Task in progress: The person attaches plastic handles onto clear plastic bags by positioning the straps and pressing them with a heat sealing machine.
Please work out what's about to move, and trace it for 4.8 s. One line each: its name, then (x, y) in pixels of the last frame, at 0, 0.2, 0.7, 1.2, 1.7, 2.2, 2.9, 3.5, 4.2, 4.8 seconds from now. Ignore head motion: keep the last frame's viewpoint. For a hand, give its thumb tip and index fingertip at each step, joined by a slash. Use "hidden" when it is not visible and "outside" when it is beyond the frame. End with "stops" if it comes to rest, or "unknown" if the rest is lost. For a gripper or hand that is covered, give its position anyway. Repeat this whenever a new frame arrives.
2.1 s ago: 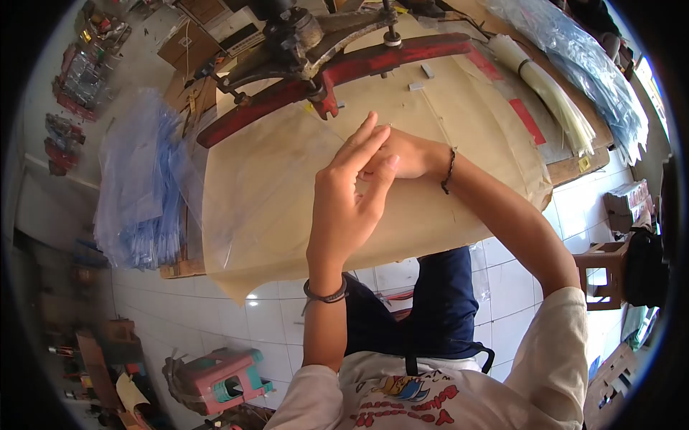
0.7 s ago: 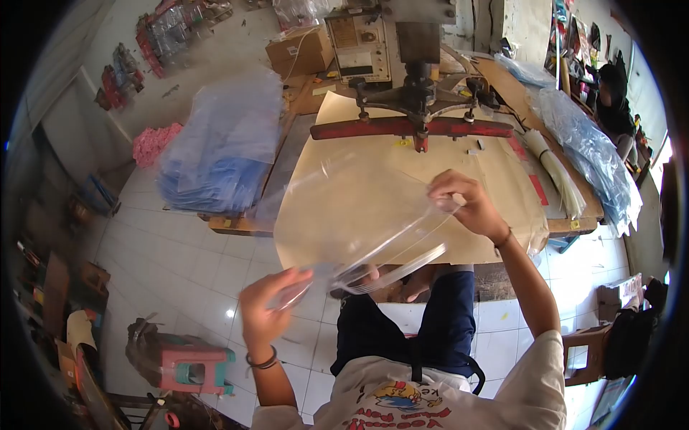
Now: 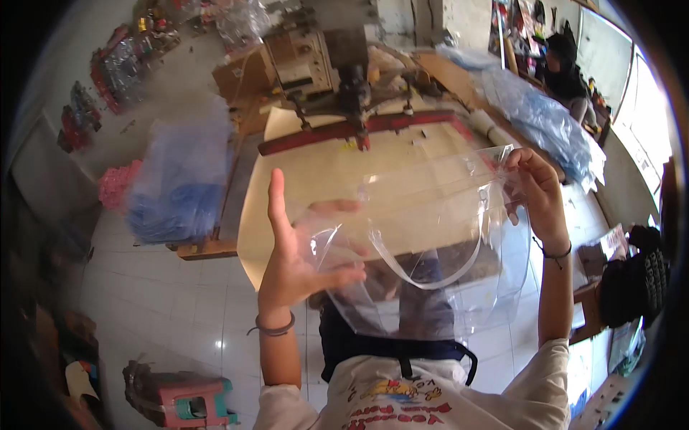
clear plastic bag with handles: (425, 242) (421, 272) (418, 266) (416, 243) (408, 239) (414, 231) (458, 208) (467, 298) (446, 303) (446, 303)
left hand: (363, 277)/(274, 167) (359, 261)/(348, 212) (356, 230)/(316, 192) (348, 217)/(353, 214) (355, 208)/(360, 210) (369, 208)/(378, 205) (405, 187)/(408, 179) (373, 239)/(375, 204) (373, 237)/(375, 206) (181, 178)/(163, 162)
right hand: (514, 167)/(501, 159) (518, 233)/(498, 202) (497, 221)/(498, 233) (484, 210)/(476, 193) (467, 222)/(468, 215) (429, 193)/(415, 157) (479, 156)/(485, 144) (500, 294)/(502, 293) (447, 387)/(449, 383) (432, 241)/(446, 244)

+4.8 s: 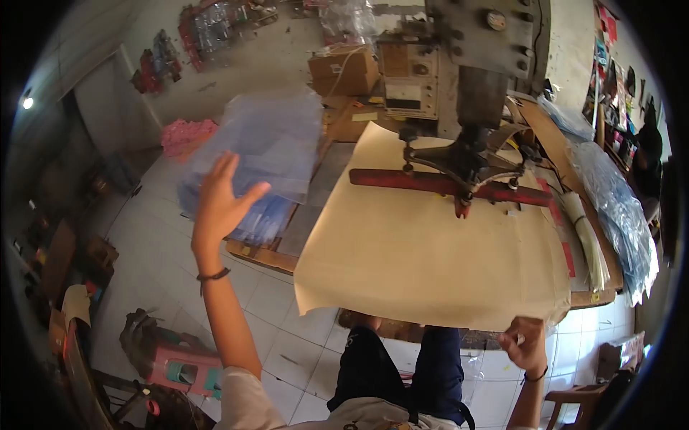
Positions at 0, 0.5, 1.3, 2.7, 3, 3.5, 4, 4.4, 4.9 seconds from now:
clear plastic bag without handles: (271, 142) (267, 133) (439, 289) (431, 295) (425, 291) (426, 288) (428, 285) (428, 284) (441, 270)
left hand: (253, 182)/(236, 156) (240, 169)/(242, 162) (377, 263)/(381, 259) (390, 245)/(380, 245) (384, 237)/(379, 239) (375, 234)/(376, 238) (377, 239)/(378, 237) (371, 234)/(380, 240) (361, 294)/(372, 264)
right hand: (495, 335)/(506, 340) (485, 297)/(494, 308) (529, 279)/(524, 264) (491, 259)/(494, 261) (495, 252)/(494, 259) (502, 252)/(494, 257) (511, 246)/(503, 250) (514, 244)/(507, 244) (535, 241)/(528, 237)

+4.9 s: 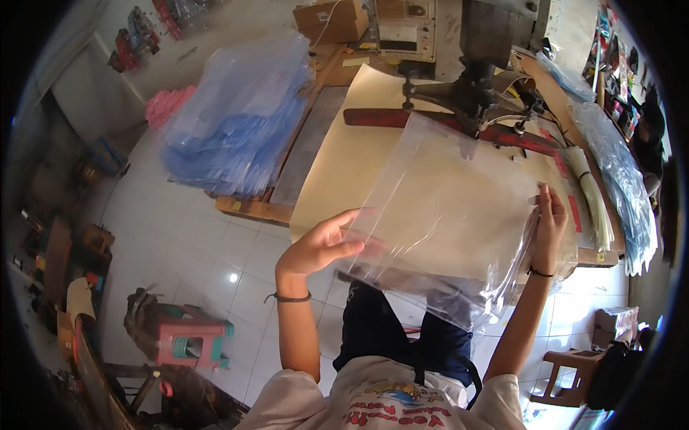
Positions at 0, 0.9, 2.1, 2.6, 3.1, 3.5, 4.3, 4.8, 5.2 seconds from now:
clear plastic bag without handles: (447, 215) (429, 247) (485, 251) (439, 250) (410, 255) (389, 187) (380, 166) (378, 169) (374, 170)
left hand: (365, 241)/(375, 208) (326, 264)/(326, 244) (341, 376)/(356, 359) (392, 355)/(393, 348) (366, 346)/(373, 338) (345, 251)/(355, 234) (436, 163)/(437, 139) (440, 154)/(445, 131) (438, 154)/(447, 133)
right hand: (545, 189)/(536, 184) (505, 312)/(508, 296) (538, 276)/(546, 271) (533, 305)/(519, 284) (505, 286)/(498, 264) (462, 223)/(462, 192) (448, 223)/(435, 188) stops

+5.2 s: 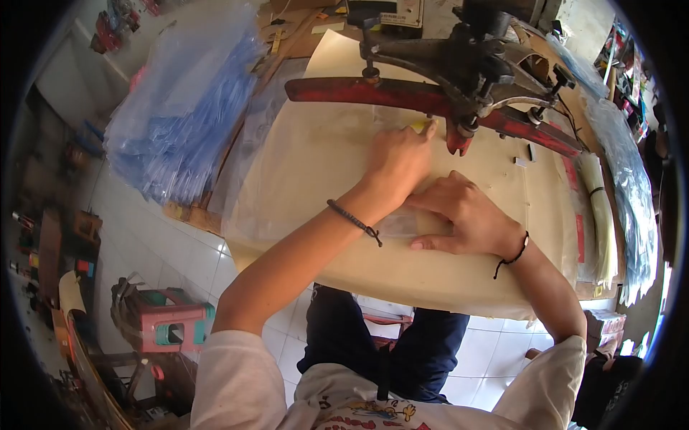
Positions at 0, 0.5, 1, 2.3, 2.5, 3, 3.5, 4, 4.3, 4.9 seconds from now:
clear plastic bag without handles: (323, 170) (324, 172) (324, 172) (325, 154) (335, 167) (328, 180) (325, 181) (330, 180) (331, 180) (340, 180)
left hand: (416, 146)/(429, 118) (414, 150)/(426, 119) (415, 151)/(421, 119) (384, 221)/(392, 195) (282, 253)/(286, 208) (273, 258)/(273, 229) (265, 264)/(267, 219) (254, 238)/(263, 228) (248, 228)/(258, 235) (254, 245)/(256, 226)
right hand: (416, 249)/(407, 206) (419, 253)/(409, 207) (422, 254)/(410, 206) (426, 243)/(411, 209) (431, 234)/(422, 218) (427, 237)/(420, 213) (434, 220)/(430, 211) (440, 206)/(440, 205) (443, 204)/(441, 202) (448, 209)/(441, 201)

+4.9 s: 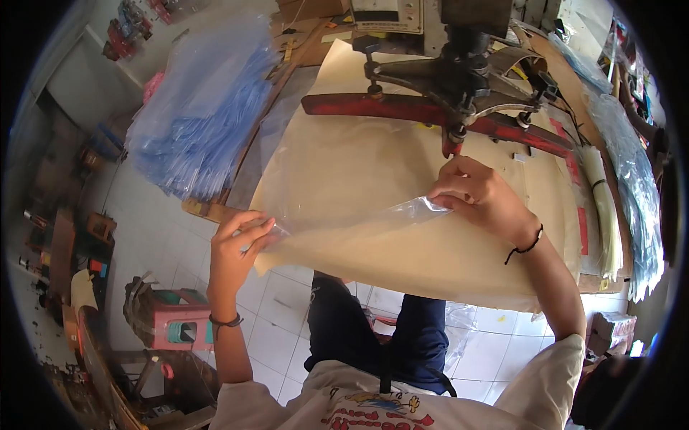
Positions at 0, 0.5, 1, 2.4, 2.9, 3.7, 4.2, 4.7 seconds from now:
clear plastic bag without handles: (347, 177) (339, 172) (342, 167) (335, 183) (347, 177) (358, 165) (361, 158) (355, 164)
left hand: (270, 238)/(273, 220) (266, 230)/(267, 206) (269, 223)/(272, 209) (286, 256)/(290, 231) (276, 224)/(280, 224) (386, 201)/(432, 172) (389, 198)/(436, 177) (399, 206)/(437, 190)
right hand: (444, 202)/(438, 195) (442, 204)/(436, 195) (442, 211)/(439, 203) (441, 214)/(442, 205) (433, 206)/(440, 203) (439, 201)/(440, 200) (441, 204)/(443, 205) (446, 202)/(458, 194)

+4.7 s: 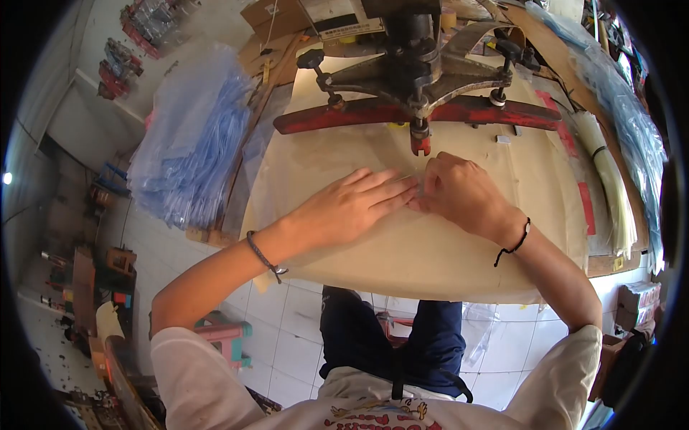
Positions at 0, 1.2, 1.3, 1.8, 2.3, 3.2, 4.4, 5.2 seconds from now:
clear plastic bag without handles: (323, 177) (306, 195) (306, 192) (302, 195) (313, 190) (313, 198) (313, 198) (316, 191)
left hand: (375, 212)/(411, 191) (267, 259)/(268, 245) (263, 249)/(269, 240) (262, 252)/(266, 243) (269, 241)/(274, 227) (264, 245)/(272, 235) (275, 270)/(287, 247) (290, 262)/(287, 255)
right hand: (421, 202)/(435, 191) (404, 210)/(395, 200) (402, 207)/(395, 199) (405, 207)/(398, 200) (408, 207)/(400, 199) (413, 206)/(407, 198) stops

